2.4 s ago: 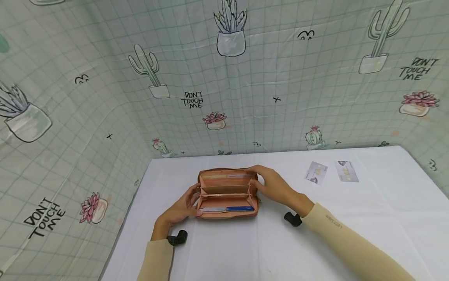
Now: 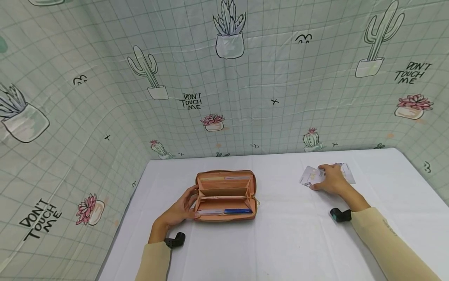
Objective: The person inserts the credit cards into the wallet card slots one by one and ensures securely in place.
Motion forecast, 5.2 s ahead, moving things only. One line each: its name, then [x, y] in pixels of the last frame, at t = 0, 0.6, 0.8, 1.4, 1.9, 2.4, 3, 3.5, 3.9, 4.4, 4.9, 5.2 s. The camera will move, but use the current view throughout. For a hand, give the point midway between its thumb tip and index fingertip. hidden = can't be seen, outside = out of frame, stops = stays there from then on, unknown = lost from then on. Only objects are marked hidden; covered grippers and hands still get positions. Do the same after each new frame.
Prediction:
silver credit card: [311, 176] [309, 179] [309, 179] [297, 173] [278, 169] [256, 167] [231, 167] [218, 169] [216, 170] [214, 172] stops
right hand: [317, 177] [314, 179] [314, 176] [302, 167] [285, 161] [263, 160] [236, 159] [223, 161] [219, 163] [216, 166] [212, 168] [211, 169]

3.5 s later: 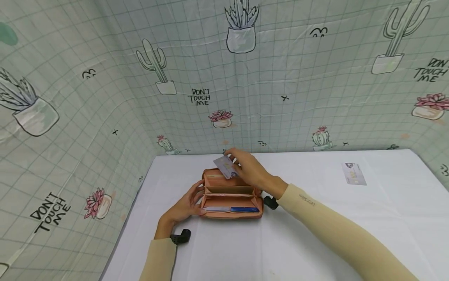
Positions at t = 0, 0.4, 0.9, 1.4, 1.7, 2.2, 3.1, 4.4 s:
silver credit card: [226, 167] [223, 168] [221, 170] [219, 172] stops
right hand: [230, 159] [227, 161] [223, 164] [219, 165] [218, 166] [214, 171] [222, 172] [221, 172]

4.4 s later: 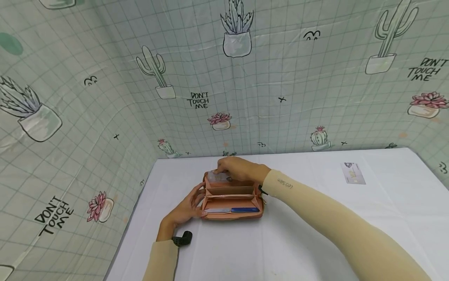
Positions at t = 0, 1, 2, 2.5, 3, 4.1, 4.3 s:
right hand: [221, 173] [220, 177] [227, 176] [269, 167] [308, 166] [354, 170] [350, 171]

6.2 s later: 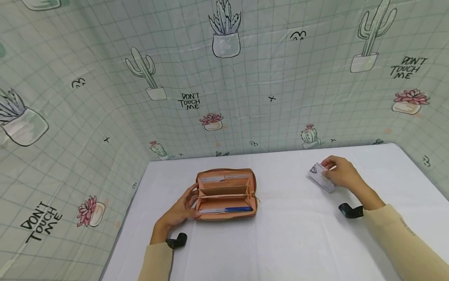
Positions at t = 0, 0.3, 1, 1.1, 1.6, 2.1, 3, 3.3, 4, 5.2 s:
silver credit card: [321, 177] [298, 170] [254, 163] [250, 164] [240, 167] [236, 171] [235, 173] [233, 175] stops
right hand: [323, 168] [302, 163] [259, 157] [255, 158] [243, 163] [238, 166] [235, 168] [233, 170] [236, 172] [238, 173]

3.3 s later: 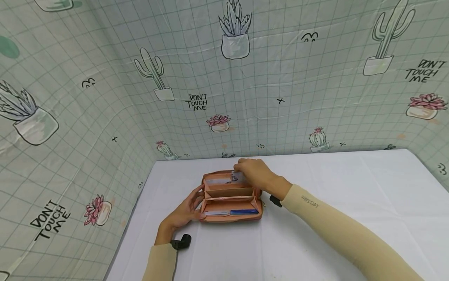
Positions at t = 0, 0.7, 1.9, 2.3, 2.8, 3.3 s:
right hand: [240, 172] [242, 175] [244, 175] [263, 171] [295, 175] unknown

